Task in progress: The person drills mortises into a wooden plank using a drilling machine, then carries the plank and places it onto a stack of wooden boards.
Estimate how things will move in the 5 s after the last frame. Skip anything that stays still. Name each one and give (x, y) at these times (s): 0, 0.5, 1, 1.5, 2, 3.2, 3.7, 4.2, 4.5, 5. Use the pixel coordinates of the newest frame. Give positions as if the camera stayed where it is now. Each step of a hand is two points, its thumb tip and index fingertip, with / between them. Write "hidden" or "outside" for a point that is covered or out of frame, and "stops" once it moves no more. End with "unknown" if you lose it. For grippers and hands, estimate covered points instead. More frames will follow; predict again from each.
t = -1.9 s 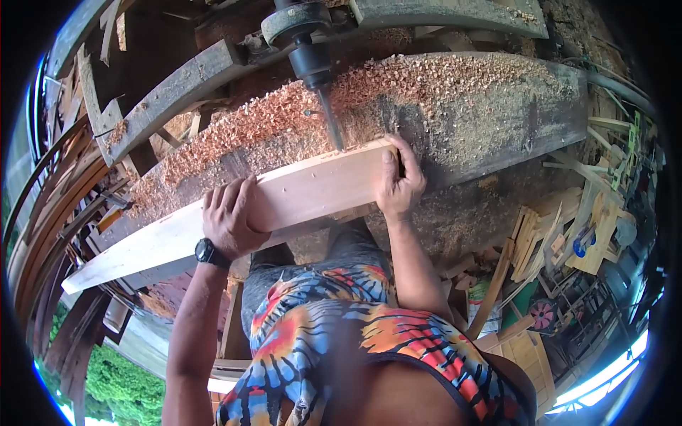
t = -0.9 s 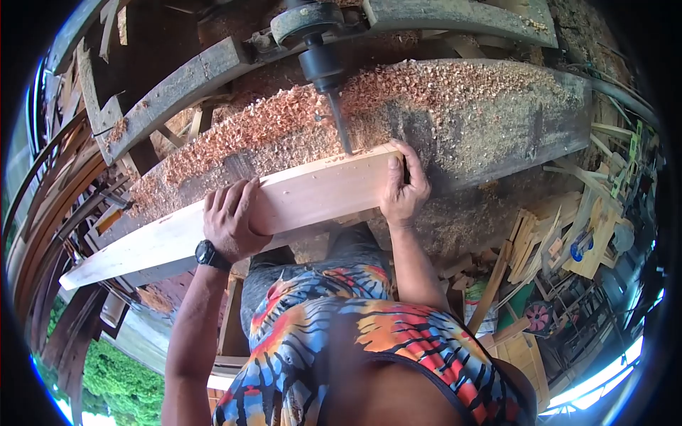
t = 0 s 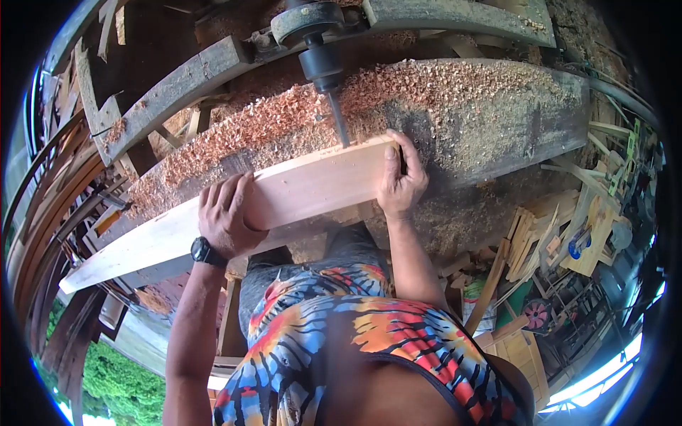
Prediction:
long pale wooden plank: (231, 207) (238, 202) (228, 190) (235, 214) (225, 187) (234, 212) (224, 189) (233, 213) (229, 207) (228, 207)
left hand: (257, 220)/(251, 171) (256, 212)/(247, 165) (251, 204)/(240, 153) (260, 227)/(252, 181) (249, 202)/(236, 148) (257, 227)/(248, 181) (246, 205)/(236, 153) (255, 227)/(247, 180) (251, 221)/(244, 175) (251, 219)/(241, 173)
right hand: (392, 147)/(394, 132) (385, 139)/(390, 124) (380, 119)/(386, 106) (386, 160)/(394, 146) (377, 113)/(382, 99) (384, 159)/(391, 144) (375, 119)/(380, 106) (382, 161)/(389, 147) (380, 150)/(386, 136) (381, 149)/(385, 135)

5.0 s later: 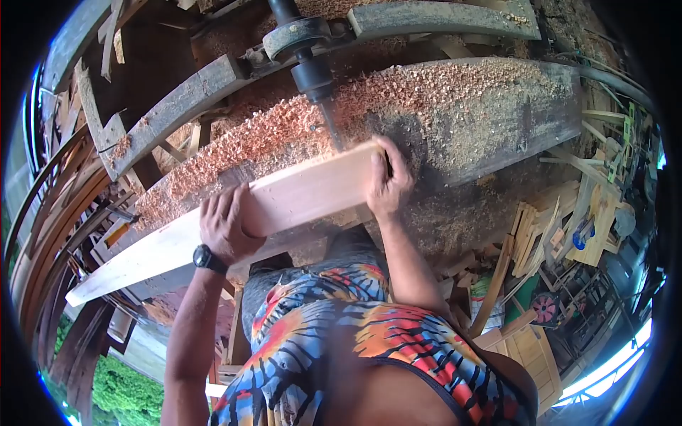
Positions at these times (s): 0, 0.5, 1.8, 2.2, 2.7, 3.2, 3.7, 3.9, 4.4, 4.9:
long pale wooden plank: (232, 215) (226, 200) (234, 218) (233, 221) (228, 213) (223, 208) (228, 218) (226, 217) (220, 205) (215, 209)
left hand: (255, 227)/(243, 183) (247, 216)/(236, 169) (253, 228)/(240, 185) (254, 232)/(244, 190) (250, 224)/(237, 179) (246, 218)/(234, 175) (249, 230)/(240, 185) (248, 230)/(238, 186) (240, 213)/(226, 167) (243, 215)/(223, 168)
right hand: (374, 153)/(377, 140) (365, 131)/(370, 118) (372, 153)/(375, 141) (376, 161)/(376, 146) (369, 146)/(371, 132) (367, 138)/(367, 126) (372, 155)/(373, 143) (374, 155)/(371, 141) (358, 124)/(359, 113) (361, 122)/(360, 111)

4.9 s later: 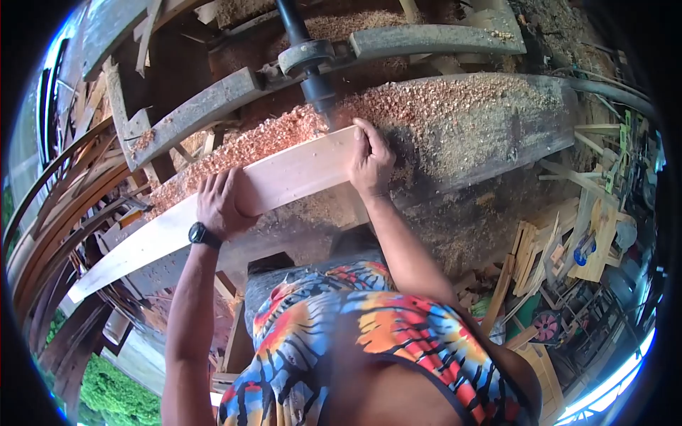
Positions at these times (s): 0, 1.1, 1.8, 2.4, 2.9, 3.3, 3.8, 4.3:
long pale wooden plank: (227, 199) (193, 220) (196, 225) (193, 224) (199, 226) (197, 228) (197, 229) (206, 235)
left hand: (251, 211)/(237, 166) (98, 253)/(111, 266) (103, 255)/(117, 257) (99, 253)/(111, 258) (107, 257)/(119, 260) (109, 259)/(120, 265) (111, 260)/(122, 272) (111, 260)/(123, 266)
right hand: (359, 129)/(358, 120) (386, 117)/(387, 143) (390, 119)/(395, 143) (399, 119)/(406, 141) (407, 116)/(408, 139) (413, 114)/(417, 140) (401, 106)/(409, 131) (406, 125)/(409, 152)

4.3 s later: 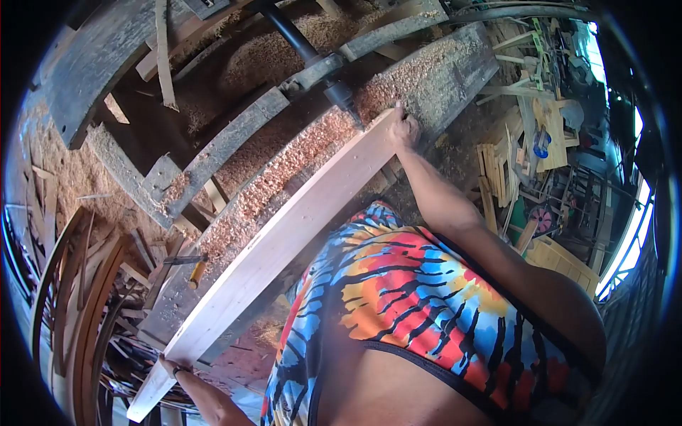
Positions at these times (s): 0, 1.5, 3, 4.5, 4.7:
long pale wooden plank: (266, 258) (270, 251) (276, 243) (269, 252) (269, 252)
right hand: (398, 102)/(399, 121) (396, 97)/(398, 119) (383, 101)/(388, 117) (387, 107)/(386, 123) (387, 108)/(386, 123)

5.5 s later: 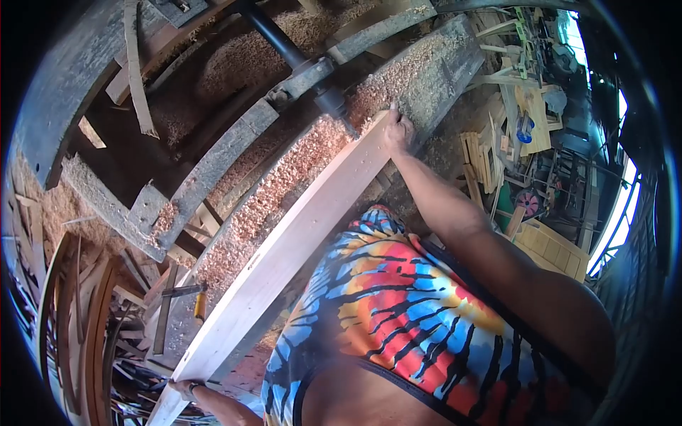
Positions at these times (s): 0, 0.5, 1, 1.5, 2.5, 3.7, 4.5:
long pale wooden plank: (272, 264) (264, 274) (265, 278) (263, 278) (270, 259) (265, 279) (263, 270)
left hand: (165, 375)/(186, 378) (162, 381)/(179, 382) (160, 380)/(173, 377) (161, 383)/(170, 377) (164, 378)/(184, 379) (163, 383)/(174, 378) (162, 383)/(174, 376)
right hand: (391, 101)/(390, 118) (378, 112)/(379, 127) (381, 117)/(378, 133) (380, 120)/(377, 133) (382, 93)/(381, 109) (378, 117)/(375, 131) (371, 105)/(370, 122)

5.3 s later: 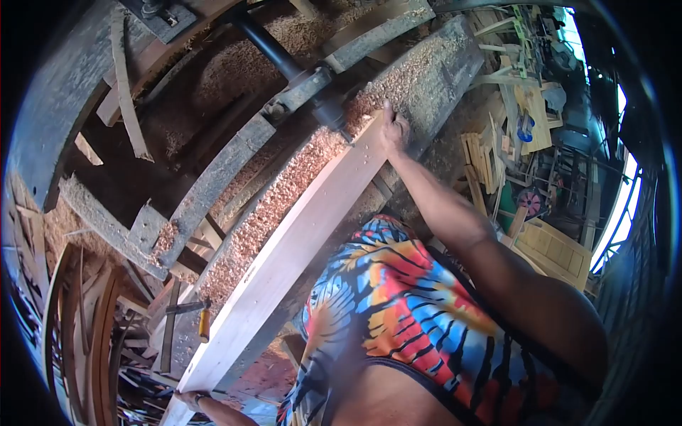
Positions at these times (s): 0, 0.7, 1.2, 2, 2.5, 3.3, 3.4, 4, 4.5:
long pale wooden plank: (277, 268) (266, 282) (268, 271) (272, 267) (264, 279) (263, 280) (265, 277) (269, 269) (269, 272)
right hand: (384, 101)/(386, 118) (371, 117)/(370, 132) (380, 105)/(380, 121) (381, 103)/(383, 123) (369, 117)/(371, 136) (369, 116)/(370, 130) (371, 114)/(372, 131) (384, 100)/(385, 116) (381, 103)/(382, 118)

